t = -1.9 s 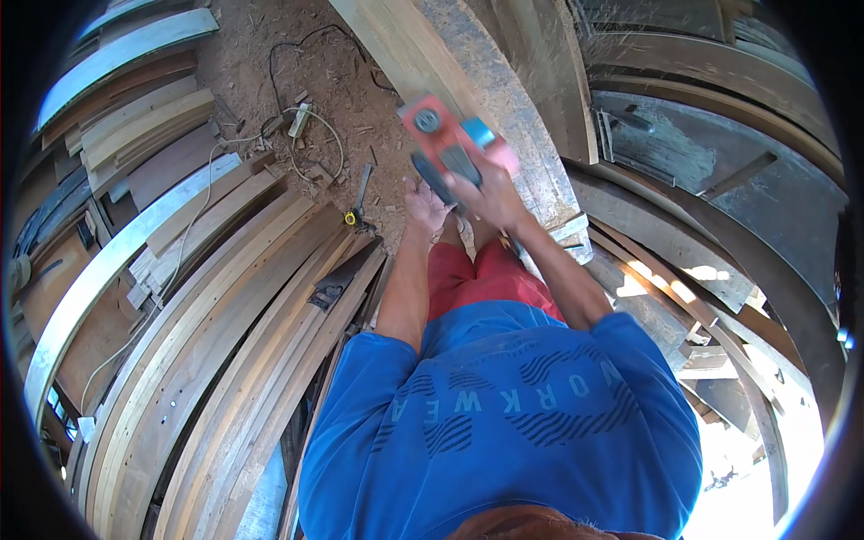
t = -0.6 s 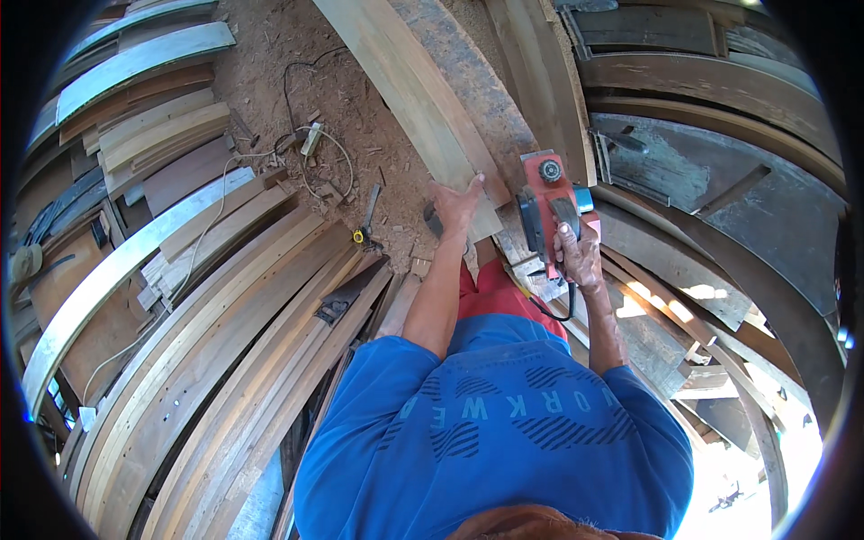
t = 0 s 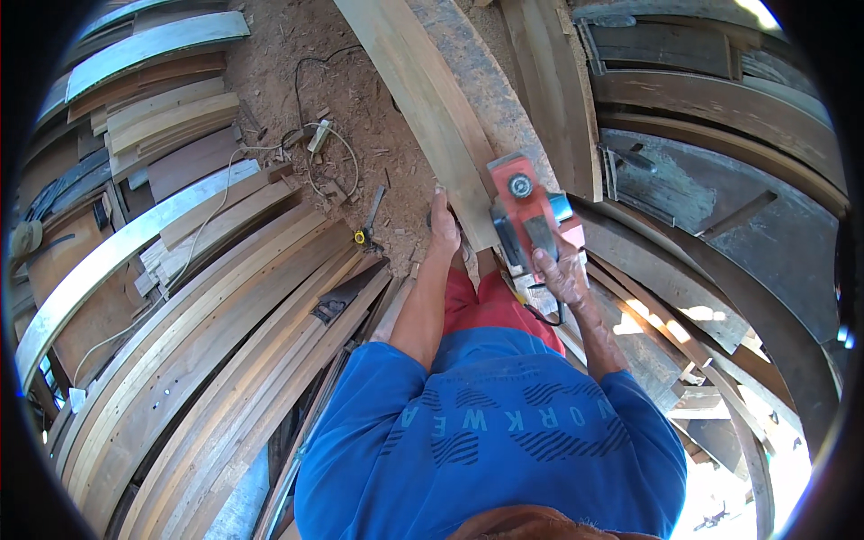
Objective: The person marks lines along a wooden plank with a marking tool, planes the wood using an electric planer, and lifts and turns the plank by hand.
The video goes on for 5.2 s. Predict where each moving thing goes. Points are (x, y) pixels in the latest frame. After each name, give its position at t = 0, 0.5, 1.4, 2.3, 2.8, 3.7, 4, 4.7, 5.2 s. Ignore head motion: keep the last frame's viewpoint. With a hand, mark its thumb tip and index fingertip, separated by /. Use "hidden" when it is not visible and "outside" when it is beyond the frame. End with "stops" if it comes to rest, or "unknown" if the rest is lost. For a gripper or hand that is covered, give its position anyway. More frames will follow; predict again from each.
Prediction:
red electric planer: (529, 216) (460, 136) (545, 211) (539, 210) (541, 205) (541, 205) (542, 206) (550, 221) (579, 236)
long notched wooden plank: (421, 101) (413, 78) (394, 114) outside outside (176, 6) outside (287, 20) (395, 39)
left hand: (439, 188)/(456, 181) (432, 194)/(457, 187) (447, 210)/(443, 201) (109, 354)/(134, 424) (61, 330)/(70, 411) (123, 374)/(177, 444) (59, 365)/(101, 470) (364, 240)/(425, 207) (484, 206)/(474, 202)
right hand: (535, 251)/(534, 242) (455, 157)/(468, 144) (550, 221)/(547, 230) (535, 194)/(540, 211) (538, 190)/(541, 210) (544, 199)/(546, 215) (545, 199)/(545, 214) (558, 214)/(555, 233) (583, 247)/(579, 257)

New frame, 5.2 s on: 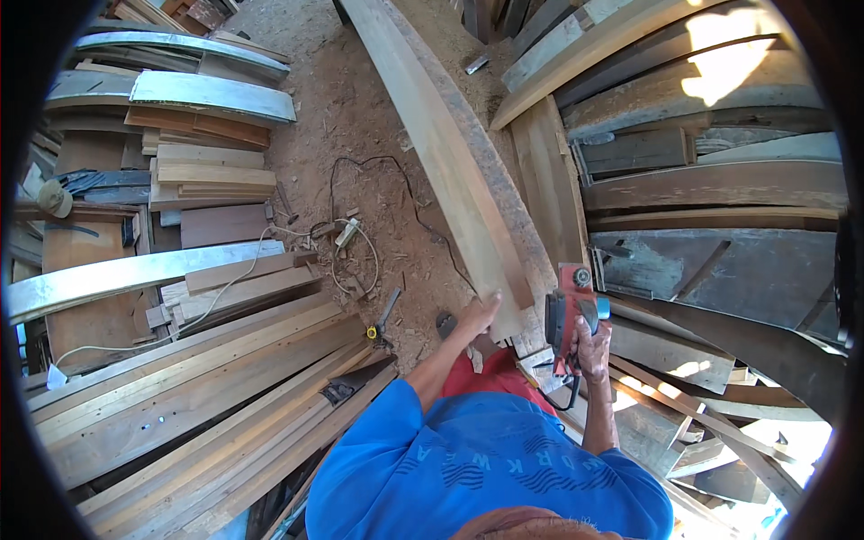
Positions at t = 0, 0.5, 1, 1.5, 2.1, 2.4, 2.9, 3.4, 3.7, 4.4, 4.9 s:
red electric planer: (575, 310) (525, 239) (465, 205) (416, 91) (467, 145) (419, 73) (397, 42) (493, 183) (471, 149) (439, 127) (418, 86)
long notched wooden plank: (443, 155) (438, 132) (438, 132) (438, 132) (438, 132) (438, 132) (435, 126) (397, 54) stops
black power cord with yellow tape: (540, 389) (495, 344) (430, 302) (421, 213) (442, 219) (403, 147) (388, 84) (457, 240) (449, 266) (396, 242) (354, 178)
left hand: (496, 298)/(487, 298) (471, 349)/(470, 344) (398, 301)/(392, 294) (388, 268)/(382, 263) (413, 187)/(407, 186) (433, 168)/(433, 173) (438, 158)/(425, 162) (395, 201)/(408, 198) (377, 237)/(391, 233) (301, 244)/(313, 237) (253, 197)/(265, 189)
right hand: (579, 317)/(576, 329) (536, 247)/(527, 259) (465, 216)/(472, 209) (410, 78)/(421, 97) (467, 154)/(474, 163) (418, 66)/(428, 81) (386, 20)/(398, 34) (496, 202)/(503, 184) (472, 162)/(478, 158) (448, 124)/(452, 141) (419, 83)/(426, 100)

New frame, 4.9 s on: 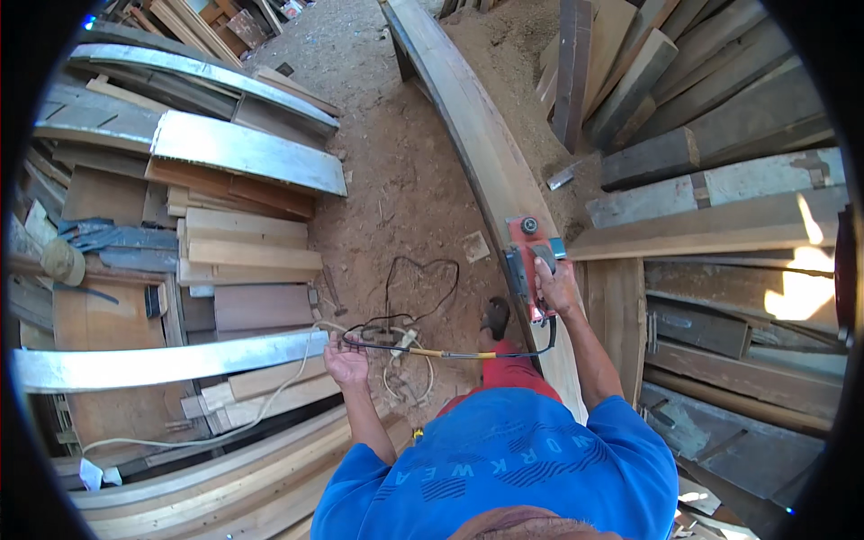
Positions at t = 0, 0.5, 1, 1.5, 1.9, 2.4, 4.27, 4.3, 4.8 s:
red electric planer: (532, 262) (490, 154) (460, 86) (448, 66) (505, 155) (468, 84) (587, 266) (589, 285) (573, 463)
long notched wooden plank: (493, 169) (493, 169) (493, 169) (493, 169) (470, 147) (469, 162) (483, 169) (489, 176) (518, 277)
black power cord with yellow tape: (448, 354) (450, 274) (451, 212) (569, 511) stops
left hand: (323, 348)/(336, 336) (341, 286)/(351, 281) (379, 242)/(386, 245) (413, 183)/(417, 188) (447, 131)/(443, 130) (451, 137)/(445, 133) (498, 217)/(508, 190) (502, 226)/(513, 199) (520, 334)/(542, 309)
right hand: (536, 263)/(537, 280) (490, 146)/(494, 155) (455, 73)/(463, 89) (445, 55)/(452, 69) (508, 167)/(513, 167) (467, 76)/(473, 86) (607, 273)/(596, 274) (608, 292)/(597, 292) (581, 470)/(565, 469)

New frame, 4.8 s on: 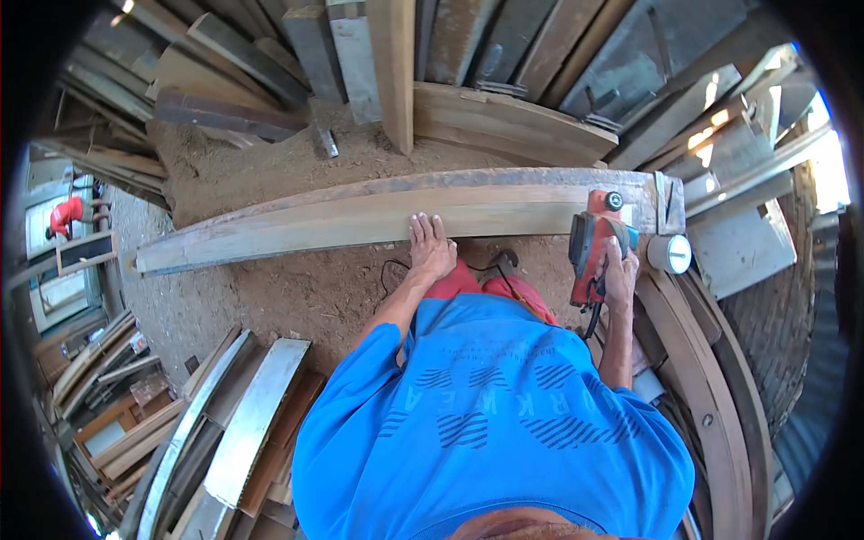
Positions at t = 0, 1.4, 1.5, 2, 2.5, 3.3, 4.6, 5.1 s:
red electric planer: (599, 243) (671, 184) (668, 184) (646, 181) stops
long notched wooden plank: (405, 219) (507, 206) (504, 210) (471, 221) (439, 225) (421, 239) (412, 255) (404, 251)
left hand: (451, 244)/(431, 216) (626, 256)/(614, 234) (621, 251)/(606, 241) (559, 223)/(548, 235) (576, 223)/(567, 228) (571, 226)/(558, 230) (598, 251)/(580, 257) (595, 244)/(578, 250)
right hand: (611, 237)/(604, 253) (675, 184)/(671, 187) (673, 184)/(670, 185) (654, 179)/(654, 188) (652, 171)/(654, 182) (586, 219)/(586, 185) (567, 240)/(569, 251) (566, 232)/(569, 242)

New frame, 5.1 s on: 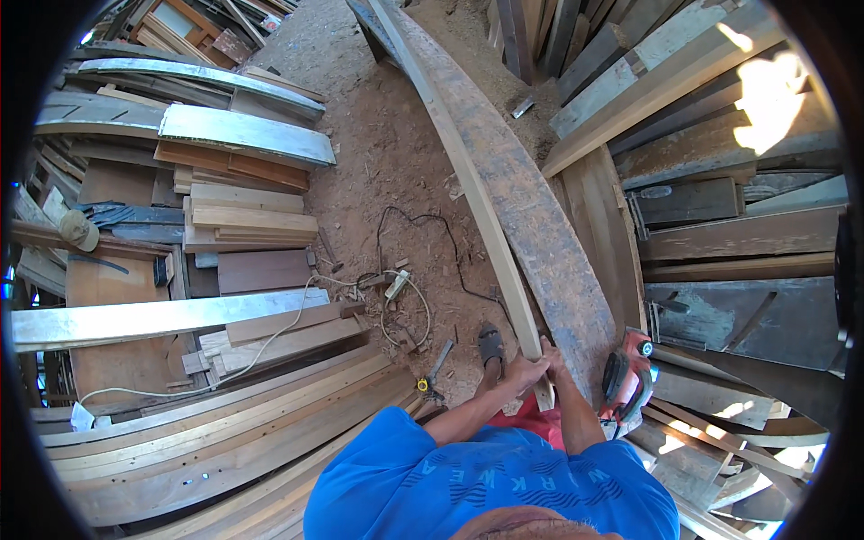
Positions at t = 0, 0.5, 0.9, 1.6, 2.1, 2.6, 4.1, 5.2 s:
long notched wooden plank: (467, 182) (481, 187) (472, 306) (304, 434) (372, 454) (465, 256) (396, 222) (398, 183)
left hand: (546, 359)/(531, 350) (561, 354)/(562, 333) (463, 419)/(554, 322) (197, 444)/(364, 330) (210, 395)/(364, 391) (480, 334)/(549, 296) (406, 352)/(398, 336) (405, 352)/(394, 335)
right hand: (539, 337)/(530, 348) (562, 347)/(544, 348) (614, 428)/(554, 391) (559, 528)/(463, 484) (575, 513)/(475, 479) (600, 403)/(572, 360) (545, 307)/(564, 287) (547, 327)/(571, 311)

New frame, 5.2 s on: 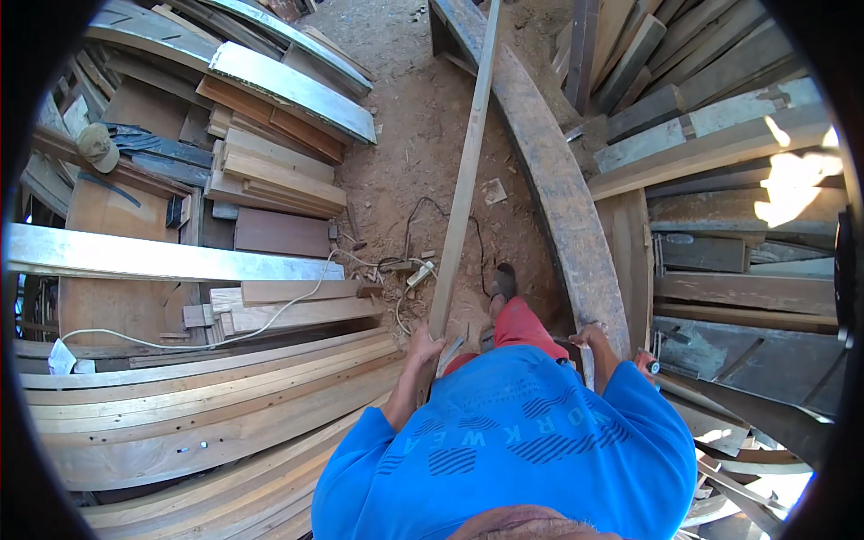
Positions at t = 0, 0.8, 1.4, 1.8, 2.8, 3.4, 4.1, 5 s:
long notched wooden plank: (467, 175) (471, 132) (461, 120) (466, 106) (465, 62) (476, 32) outside (574, 1)
left hand: (441, 339)/(432, 321) (436, 356)/(424, 346) (406, 294)/(395, 308) (385, 277)/(378, 295) (402, 143)/(417, 161) (409, 127)/(423, 144) (456, 39)/(468, 50) (448, 43)/(447, 50)
right hand: (569, 338)/(590, 327) (495, 204)/(497, 214) (487, 174)/(492, 183) (450, 136)/(451, 148) (468, 75)/(461, 84) (472, 26)/(462, 30) outside outside

